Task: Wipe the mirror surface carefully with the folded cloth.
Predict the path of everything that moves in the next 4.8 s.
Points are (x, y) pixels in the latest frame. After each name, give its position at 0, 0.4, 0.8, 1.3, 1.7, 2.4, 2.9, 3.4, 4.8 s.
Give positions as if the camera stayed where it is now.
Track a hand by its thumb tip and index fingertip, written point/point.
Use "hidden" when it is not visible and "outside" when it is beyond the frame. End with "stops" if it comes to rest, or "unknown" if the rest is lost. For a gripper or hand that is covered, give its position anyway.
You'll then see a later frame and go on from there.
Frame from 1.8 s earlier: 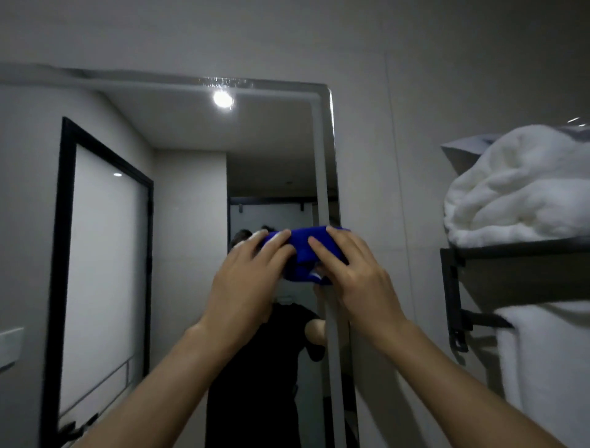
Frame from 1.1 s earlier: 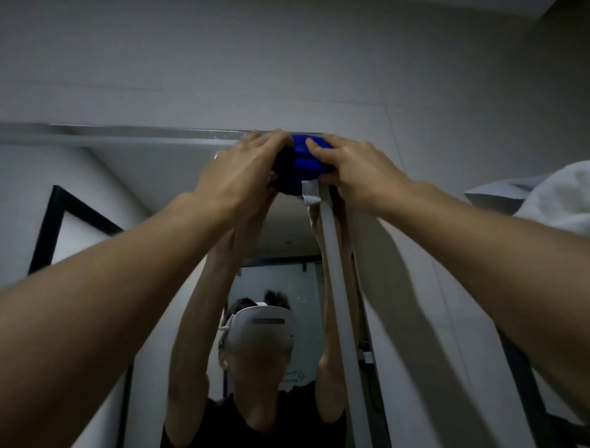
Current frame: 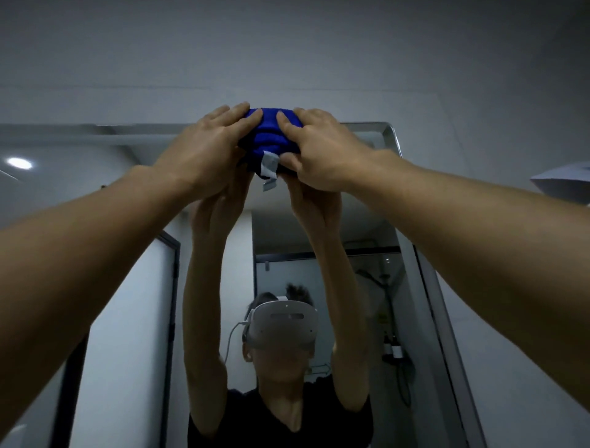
blue folded cloth: (269, 134) (270, 173) (284, 297) outside outside outside (286, 225) (286, 130) (160, 204)
left hand: (241, 152)/(255, 104) (243, 191)/(255, 146) (241, 338)/(257, 290) outside outside outside (253, 254)/(265, 204) (261, 145)/(270, 108) (130, 227)/(136, 189)
right hand: (279, 152)/(281, 107) (286, 188)/(285, 147) (313, 334)/(300, 274) outside outside outside (319, 244)/(300, 195) (316, 141)/(294, 115) (185, 222)/(180, 184)

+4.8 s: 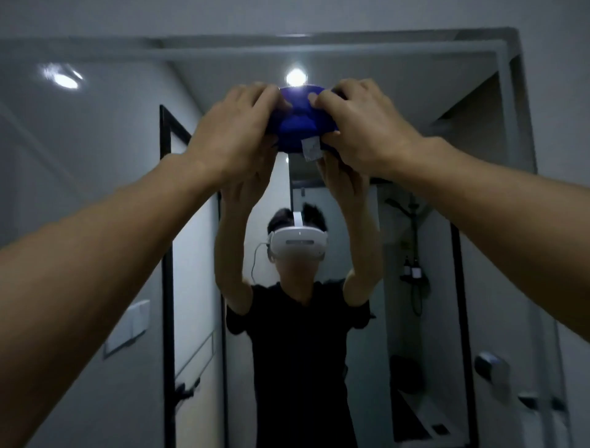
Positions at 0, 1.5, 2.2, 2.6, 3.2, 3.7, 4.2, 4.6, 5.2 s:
blue folded cloth: (301, 117) outside (293, 269) (288, 121) (283, 39) (244, 48) (226, 129) (244, 288) outside
left hand: (277, 138)/(281, 102) outside (257, 301)/(265, 272) (254, 137)/(261, 101) (252, 58)/outside (209, 68)/(227, 0) (200, 144)/(204, 90) (199, 313)/(217, 267) outside
right hand: (323, 134)/(316, 98) outside (328, 288)/(314, 248) (314, 129)/(299, 93) (308, 51)/(295, 11) (265, 60)/(255, 20) (254, 145)/(237, 98) (279, 319)/(261, 270) outside

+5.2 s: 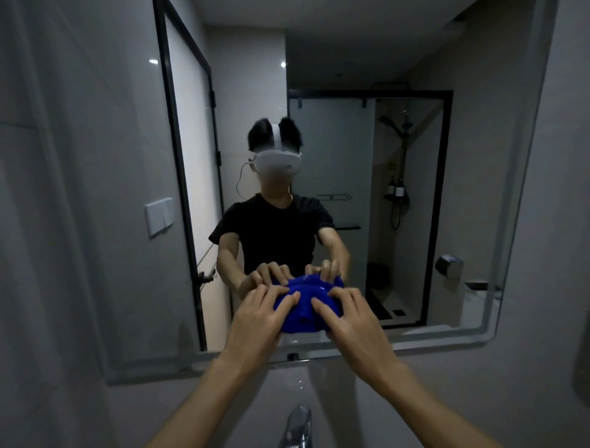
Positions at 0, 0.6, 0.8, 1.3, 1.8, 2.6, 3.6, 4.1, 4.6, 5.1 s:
blue folded cloth: (305, 307) (307, 355) (302, 319) (304, 153) outside outside (307, 329) (297, 364) (264, 359) (260, 217)
left hand: (275, 341)/(288, 302) (278, 394)/(290, 358) (272, 352)/(284, 314) (271, 174)/(282, 135) outside outside (278, 358)/(291, 323) (268, 407)/(281, 367) (228, 401)/(246, 357) (219, 239)/(239, 202)
right hand: (329, 329)/(321, 297) (329, 388)/(320, 355) (327, 341)/(318, 312) (334, 174)/(323, 139) outside outside (335, 362)/(324, 323) (319, 408)/(310, 367) (290, 402)/(278, 361) (298, 227)/(281, 199)

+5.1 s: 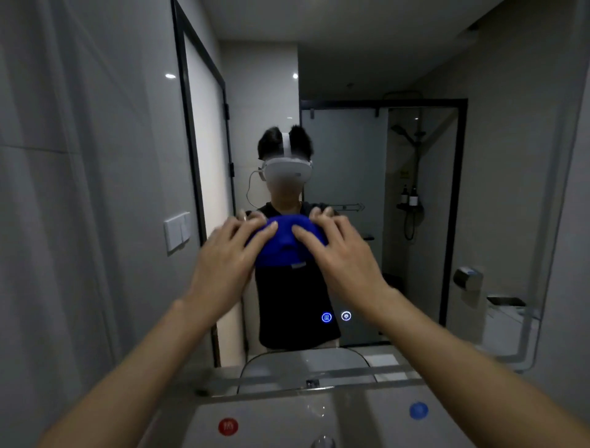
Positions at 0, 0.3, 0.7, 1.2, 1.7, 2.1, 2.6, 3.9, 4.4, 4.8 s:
blue folded cloth: (286, 241) (282, 122) (277, 26) outside outside outside (216, 78) (233, 407) (217, 265) (198, 85)
left hand: (243, 264)/(264, 226) (251, 136)/(261, 95) (247, 38)/outside outside outside outside (199, 101)/(198, 44) outside/(221, 416) (174, 301)/(198, 256) (174, 90)/(181, 46)
right hand: (325, 252)/(307, 223) (312, 140)/(298, 97) (305, 34)/outside outside outside outside (251, 104)/(232, 54) (255, 413)/(244, 397) (243, 272)/(232, 250) (229, 102)/(207, 53)

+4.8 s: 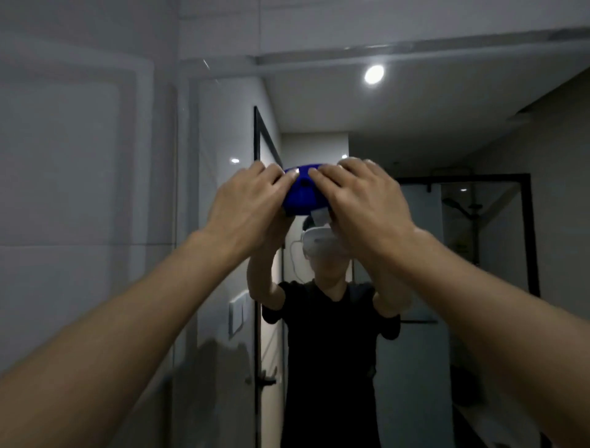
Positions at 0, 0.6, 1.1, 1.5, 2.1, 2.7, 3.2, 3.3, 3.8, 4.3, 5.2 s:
blue folded cloth: (304, 188) (291, 89) (275, 73) (263, 102) (254, 268) outside outside outside outside (209, 259) (228, 86)
left hand: (283, 194)/(293, 157) (267, 94)/(270, 67) (260, 86)/(269, 40) (240, 117)/(253, 70) (222, 291)/(237, 254) outside outside outside outside (177, 294)/(190, 259) (205, 101)/(209, 66)
right hand: (331, 202)/(315, 161) (311, 99)/(298, 61) (297, 92)/(290, 39) (285, 121)/(273, 70) (295, 289)/(274, 251) outside outside outside outside (240, 271)/(222, 242) (254, 95)/(234, 56)

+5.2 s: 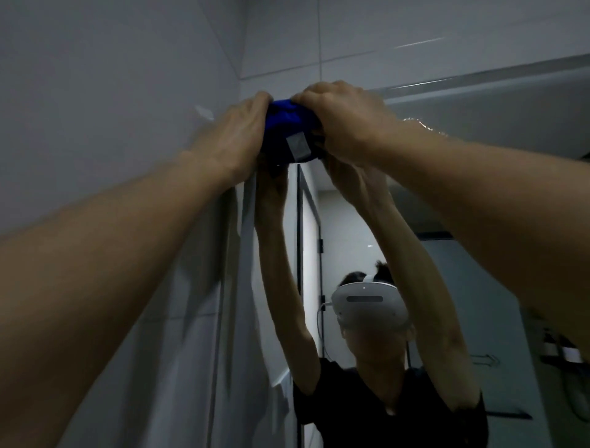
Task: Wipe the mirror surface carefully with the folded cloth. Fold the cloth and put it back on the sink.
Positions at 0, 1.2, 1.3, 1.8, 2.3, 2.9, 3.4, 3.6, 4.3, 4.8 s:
blue folded cloth: (288, 127) (553, 255) (566, 326) outside outside hidden hidden hidden hidden hidden
left hand: (262, 143)/(268, 108) (506, 282)/(532, 245) (511, 360)/(530, 317) outside unknown
right hand: (316, 133)/(296, 95) outside/(576, 221) outside outside unknown

